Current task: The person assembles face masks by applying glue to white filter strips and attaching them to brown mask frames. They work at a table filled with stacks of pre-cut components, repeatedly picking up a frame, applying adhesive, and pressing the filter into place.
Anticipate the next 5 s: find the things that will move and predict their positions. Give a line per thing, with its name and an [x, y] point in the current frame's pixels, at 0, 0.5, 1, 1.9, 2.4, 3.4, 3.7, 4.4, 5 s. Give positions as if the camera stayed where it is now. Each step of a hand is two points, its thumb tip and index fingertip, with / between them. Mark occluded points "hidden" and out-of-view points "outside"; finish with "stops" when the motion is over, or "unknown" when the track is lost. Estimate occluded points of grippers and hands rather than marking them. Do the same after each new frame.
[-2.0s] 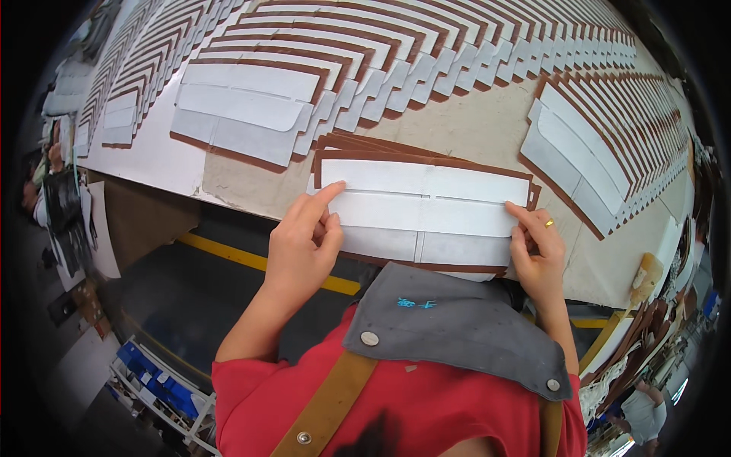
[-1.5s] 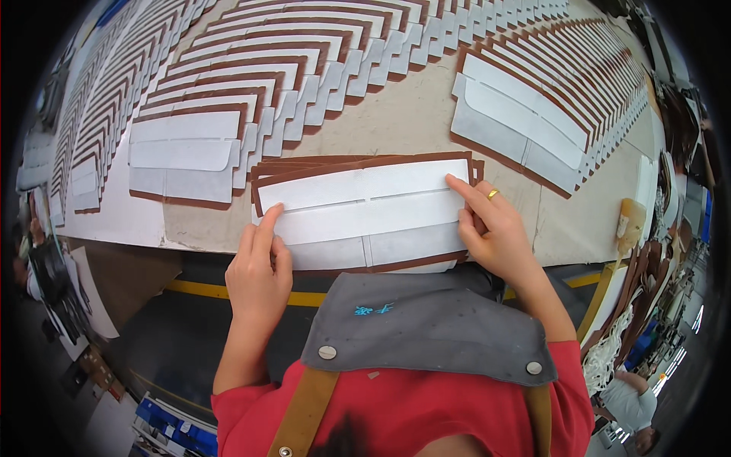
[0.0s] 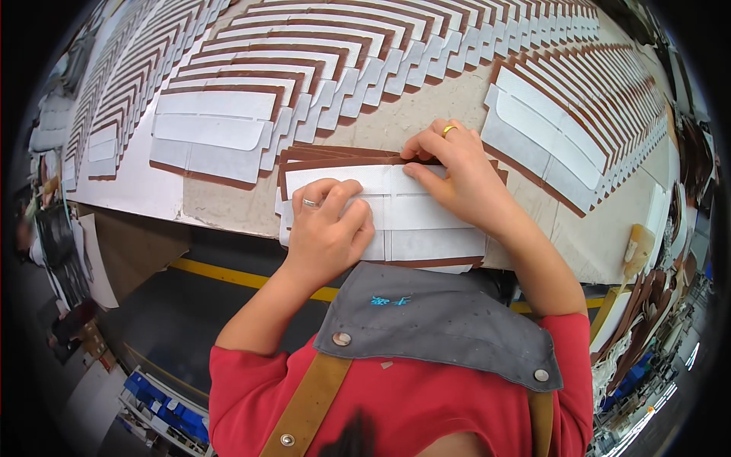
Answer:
brown-edged panel with white strip attached: [388, 213] [388, 215] [388, 216] [394, 213] [511, 148] [528, 147] stops
stack of brown-edged white panels: [386, 207] [386, 207] [386, 207] [386, 207] [386, 207] [386, 207] [386, 207] [370, 220] [286, 181]
left hand: [359, 215]/[362, 211] [359, 216]/[362, 213] [359, 217]/[363, 212] [296, 189]/[278, 152] [440, 77]/[444, 41] [523, 148]/[539, 117] [459, 125]/[462, 94] [322, 198]/[322, 176] [205, 144]/[206, 142]
right hand: [413, 169]/[414, 161] [411, 178]/[410, 171] [419, 191]/[417, 188] [433, 182]/[434, 169] [593, 173]/[598, 162] [586, 165]/[591, 160] [605, 181]/[611, 170] [461, 200]/[458, 178] [560, 141]/[554, 129]

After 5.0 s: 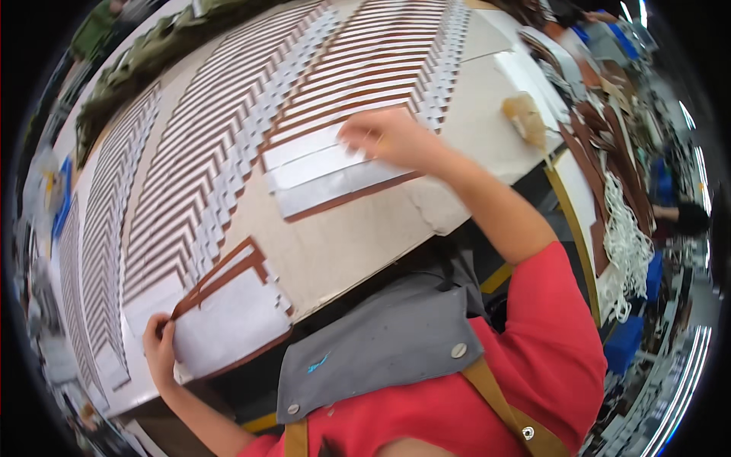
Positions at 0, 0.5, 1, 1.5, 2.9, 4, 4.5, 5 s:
white slotted strip: hidden hidden hidden hidden [155, 225] [147, 239] stops
bunch of white slotted strips: hidden [526, 84] [538, 46] [195, 127] [224, 88] [167, 181] [174, 182] [263, 76]
left hand: [169, 324]/[169, 321] [149, 320]/[143, 307] [215, 251]/[213, 227] [219, 169]/[216, 134] [137, 234]/[138, 225] [172, 221]/[165, 209] [174, 225]/[171, 212] [118, 226]/[111, 212]
right hand: [347, 139]/[341, 134] [528, 103]/[532, 101] [550, 57]/[548, 56] [245, 157]/[243, 152] [231, 85]/[235, 82] [162, 208]/[169, 200] [168, 209]/[173, 202] [261, 62]/[274, 51]

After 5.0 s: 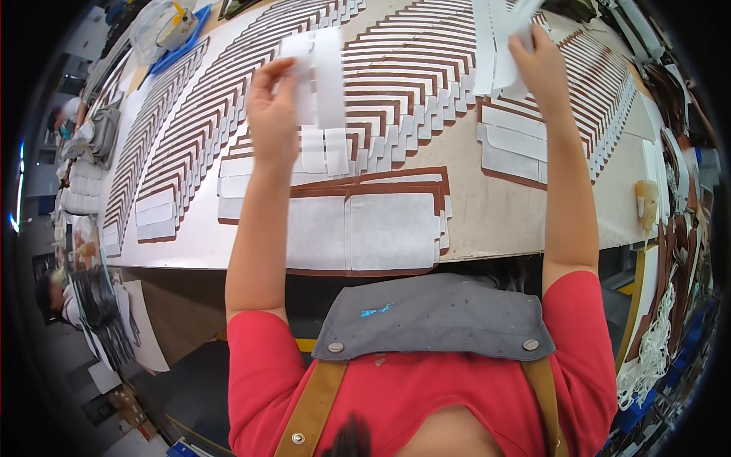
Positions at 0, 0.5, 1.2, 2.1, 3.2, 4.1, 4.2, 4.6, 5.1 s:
white slotted strip: [313, 78] [316, 83] [355, 100] stops
bunch of white slotted strips: [499, 46] [391, 81] [443, 48] [448, 60] stops
left hand: [291, 76]/[290, 58] [355, 110]/[346, 85] [350, 118]/[345, 98] [305, 226]/[304, 212] [310, 232]/[308, 222] [307, 241]/[303, 230] [305, 239]/[303, 229] [305, 243]/[300, 233] [303, 248]/[299, 237]
right hand: [513, 37]/[521, 36] [389, 75]/[396, 76] [425, 58]/[431, 55] [584, 143]/[571, 127] [587, 103]/[577, 96] [586, 81]/[578, 75] [589, 81]/[582, 73] [582, 71]/[577, 64] [584, 66]/[577, 64]

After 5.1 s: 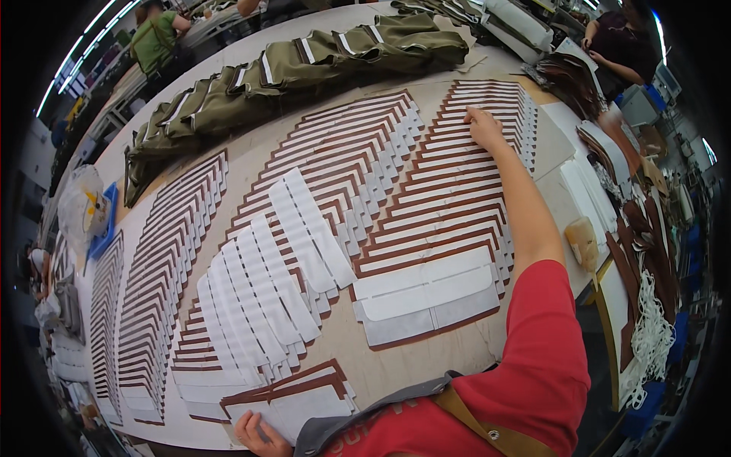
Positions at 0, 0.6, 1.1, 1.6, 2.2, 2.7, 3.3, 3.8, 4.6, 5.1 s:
bunch of white slotted strips: [312, 230] [312, 230] [312, 230] [312, 230] [312, 230] [312, 230] [316, 216] [311, 201] [579, 184] hidden
glue squeeze bottle: [583, 243] [583, 243] [583, 243] [583, 243] [583, 243] [583, 243] [583, 243] [583, 243] [577, 240] [460, 243]
left hand: [262, 424]/[255, 417] [263, 427]/[256, 420] [263, 426]/[257, 419] [263, 425]/[258, 418] [246, 421]/[240, 409] [228, 326]/[207, 312] [218, 316]/[210, 314] [212, 323]/[199, 312] [202, 343]/[197, 338] [210, 339]/[207, 332]
right hand: [472, 121]/[465, 121] [470, 109]/[465, 97] [471, 105]/[466, 97] [460, 104]/[458, 94] [490, 117]/[488, 106] [458, 193]/[452, 180] [329, 223]/[335, 197] [328, 199]/[326, 197] [568, 205]/[577, 215] [521, 157]/[482, 150]

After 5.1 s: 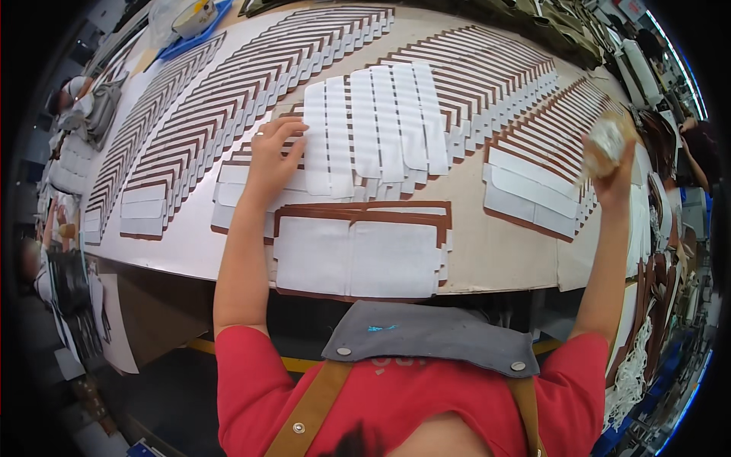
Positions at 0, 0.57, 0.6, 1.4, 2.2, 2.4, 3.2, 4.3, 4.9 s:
glue squeeze bottle: [605, 145] [363, 34] [360, 34] [348, 50] [329, 115] [356, 51] [352, 55] [307, 102] [356, 40]
left hand: [303, 142]/[305, 133] [314, 152]/[318, 144] stops
right hand: [630, 140]/[603, 124] [375, 22]/[379, 23] [372, 21]/[376, 24] [366, 35]/[372, 38] [372, 97]/[375, 101] [395, 36]/[391, 46] [374, 39]/[376, 44] [399, 102]/[402, 68] [366, 25]/[380, 16]

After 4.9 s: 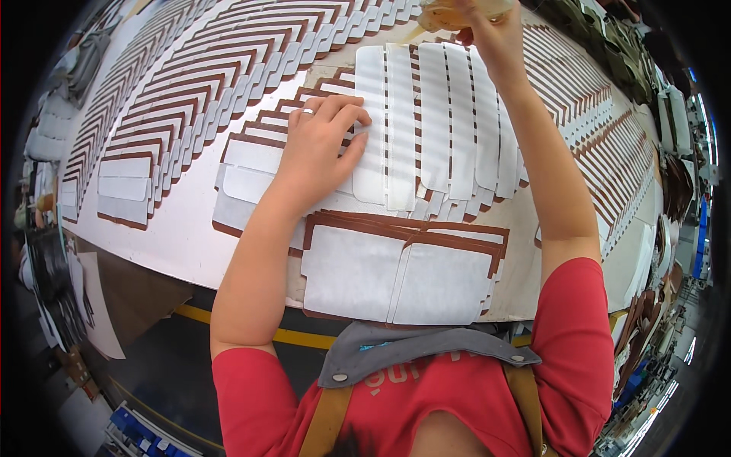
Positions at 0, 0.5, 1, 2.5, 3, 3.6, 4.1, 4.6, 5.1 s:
glue squeeze bottle: [459, 11] [478, 36] [486, 107] [508, 44] [511, 112] [517, 26] [513, 42] [522, 128] [565, 146]
left hand: [358, 136]/[362, 127] [360, 136]/[361, 126] [358, 134]/[361, 123] [409, 151]/[417, 145] stops
right hand: outside [486, 20]/[480, 23] [497, 101]/[488, 89] [517, 31]/[508, 32] [521, 105]/[512, 93] [527, 13]/[517, 15] [523, 32]/[514, 32] [523, 139]/[528, 98] [562, 167]/[580, 105]

